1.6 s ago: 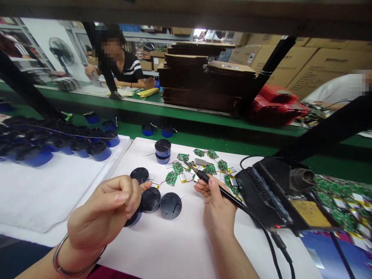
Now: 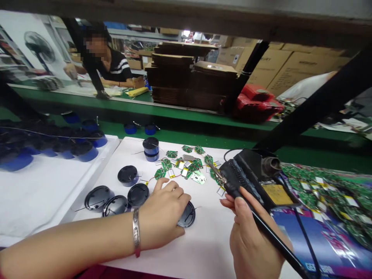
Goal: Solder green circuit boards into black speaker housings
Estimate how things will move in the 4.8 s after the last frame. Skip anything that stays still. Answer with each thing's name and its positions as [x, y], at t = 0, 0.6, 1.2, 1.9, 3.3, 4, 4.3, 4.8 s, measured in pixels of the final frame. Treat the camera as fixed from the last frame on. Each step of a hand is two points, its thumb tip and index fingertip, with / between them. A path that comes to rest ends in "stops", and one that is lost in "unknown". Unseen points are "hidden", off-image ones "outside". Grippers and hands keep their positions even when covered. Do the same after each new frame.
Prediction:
black soldering iron: [251, 212] [265, 236] [238, 228] [228, 232] [219, 239] [219, 236] [220, 237] [221, 240]
green circuit board with battery: [198, 177] [205, 177] [207, 196] [201, 202] [189, 219] [189, 220] [189, 221] [190, 218]
left hand: [188, 232]/[190, 205] [203, 177]/[203, 175] [201, 197]/[203, 177] [185, 223]/[188, 229] [189, 220]/[193, 227] [188, 218]/[193, 224] [189, 218]/[193, 223] [188, 218]/[190, 227]
right hand: [238, 197]/[240, 190] [245, 214]/[241, 205] [216, 200]/[219, 191] [206, 214]/[212, 203] [199, 226]/[202, 216] [199, 224]/[202, 216] [199, 224]/[204, 215] [200, 228]/[204, 218]

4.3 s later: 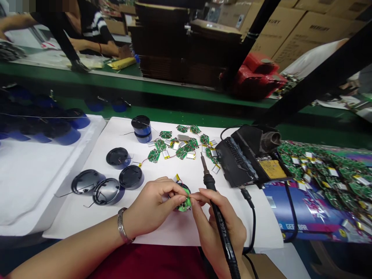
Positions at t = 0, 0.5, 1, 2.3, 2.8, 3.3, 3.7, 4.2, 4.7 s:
black soldering iron: [216, 212] [217, 214] [205, 220] hidden hidden [235, 220] [205, 224] [204, 222] [230, 215]
left hand: [185, 196]/[189, 200] [184, 196]/[186, 204] [180, 202]/[183, 208] [174, 203]/[177, 209] [175, 202]/[177, 209] [175, 203]/[177, 209] [176, 203]/[178, 211] [174, 200]/[176, 210] [173, 200]/[176, 210]
right hand: [195, 201]/[201, 193] [196, 204]/[200, 195] [192, 211]/[191, 199] unknown

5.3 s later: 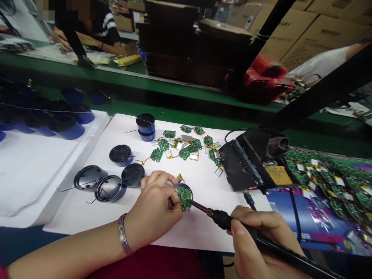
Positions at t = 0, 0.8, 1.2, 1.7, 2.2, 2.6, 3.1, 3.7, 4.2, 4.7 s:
black soldering iron: [247, 234] [241, 229] [240, 229] [237, 214] [210, 222] [212, 225] [218, 213] [219, 211] [230, 217] [247, 230]
round black and blue speaker housing: [182, 197] [183, 196] [183, 196] [183, 196] [184, 197] [186, 197] [181, 108] [168, 102] stops
round black and blue speaker housing: [133, 175] [133, 175] [133, 175] [133, 175] [133, 175] [133, 175] [133, 175] [133, 175] [160, 184] [190, 196]
green circuit board with battery: [184, 198] [185, 197] [185, 196] [185, 197] [185, 198] [187, 200] [186, 104] [170, 97] stops
left hand: [172, 202]/[175, 210] [172, 201]/[176, 211] [172, 201]/[175, 211] [172, 202]/[176, 211] [175, 200]/[177, 211] [182, 207]/[180, 206] [182, 115]/[179, 110] [172, 147]/[169, 135] [158, 192]/[164, 184] [194, 142]/[192, 136]
right hand: [236, 217]/[242, 225] [220, 214]/[230, 223] [218, 214]/[230, 224] [220, 210]/[224, 196] [199, 210]/[195, 198] [202, 212]/[200, 199] [206, 208]/[208, 196] [208, 206]/[209, 196] [220, 211]/[217, 203] [234, 219]/[233, 209]

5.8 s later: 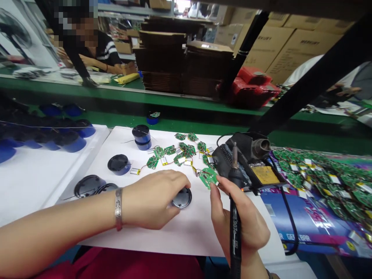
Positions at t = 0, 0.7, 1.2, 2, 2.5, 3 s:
black soldering iron: [235, 217] [214, 215] [199, 229] [210, 216] [213, 214] [209, 215]
green circuit board with battery: [209, 177] [190, 185] [181, 200] [182, 200] [183, 199] [182, 197]
left hand: [178, 205]/[190, 189] [174, 216]/[181, 205] [175, 198]/[180, 199] [182, 202]/[186, 207] [182, 201]/[184, 205] [184, 202]/[185, 208]
right hand: [212, 185]/[223, 179] [196, 194]/[202, 189] [186, 212]/[188, 203] [192, 204]/[193, 197] [194, 207]/[197, 195] [191, 206]/[191, 198]

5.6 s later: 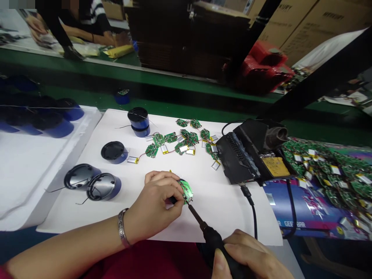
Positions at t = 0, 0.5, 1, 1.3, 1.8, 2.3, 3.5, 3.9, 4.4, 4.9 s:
black soldering iron: hidden hidden hidden [214, 221] [210, 221] [209, 221] [223, 213] [232, 211] [239, 225] [230, 225]
left hand: [178, 199]/[182, 206] [177, 199]/[182, 206] [178, 198]/[182, 207] [179, 198]/[183, 207] [177, 198]/[181, 206] [176, 199]/[178, 206] [174, 194]/[177, 200] stops

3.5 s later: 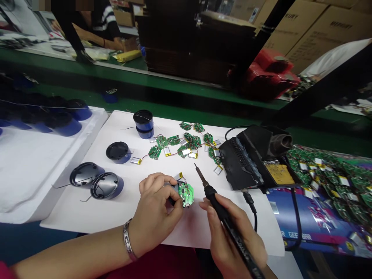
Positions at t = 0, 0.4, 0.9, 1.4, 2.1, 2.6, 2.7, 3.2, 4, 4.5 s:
black soldering iron: [224, 219] [234, 218] [241, 232] [232, 231] [217, 235] [236, 226] [231, 212] [208, 220] [222, 209] [219, 208]
round black and blue speaker housing: [180, 195] [180, 194] [179, 194] [178, 194] [178, 194] [178, 195] [178, 194] [178, 193] [188, 142] [171, 105]
green circuit board with battery: [186, 194] [186, 194] [185, 192] [185, 192] [184, 193] [185, 193] [185, 193] [185, 193] [195, 143] [176, 99]
left hand: [176, 197]/[179, 203] [174, 197]/[178, 204] [174, 197]/[178, 204] [174, 198]/[177, 204] [175, 197]/[177, 205] [174, 198]/[178, 204] [175, 198]/[178, 204] [176, 198]/[179, 202] [186, 149]/[191, 136] [181, 98]/[178, 92]
right hand: [211, 210]/[216, 195] [221, 211]/[224, 199] [229, 217]/[233, 223] [218, 217]/[223, 224] [208, 218]/[208, 224] [219, 217]/[220, 206] [216, 211]/[217, 196] [198, 207]/[192, 196] [210, 208]/[218, 196] [209, 202]/[223, 191]

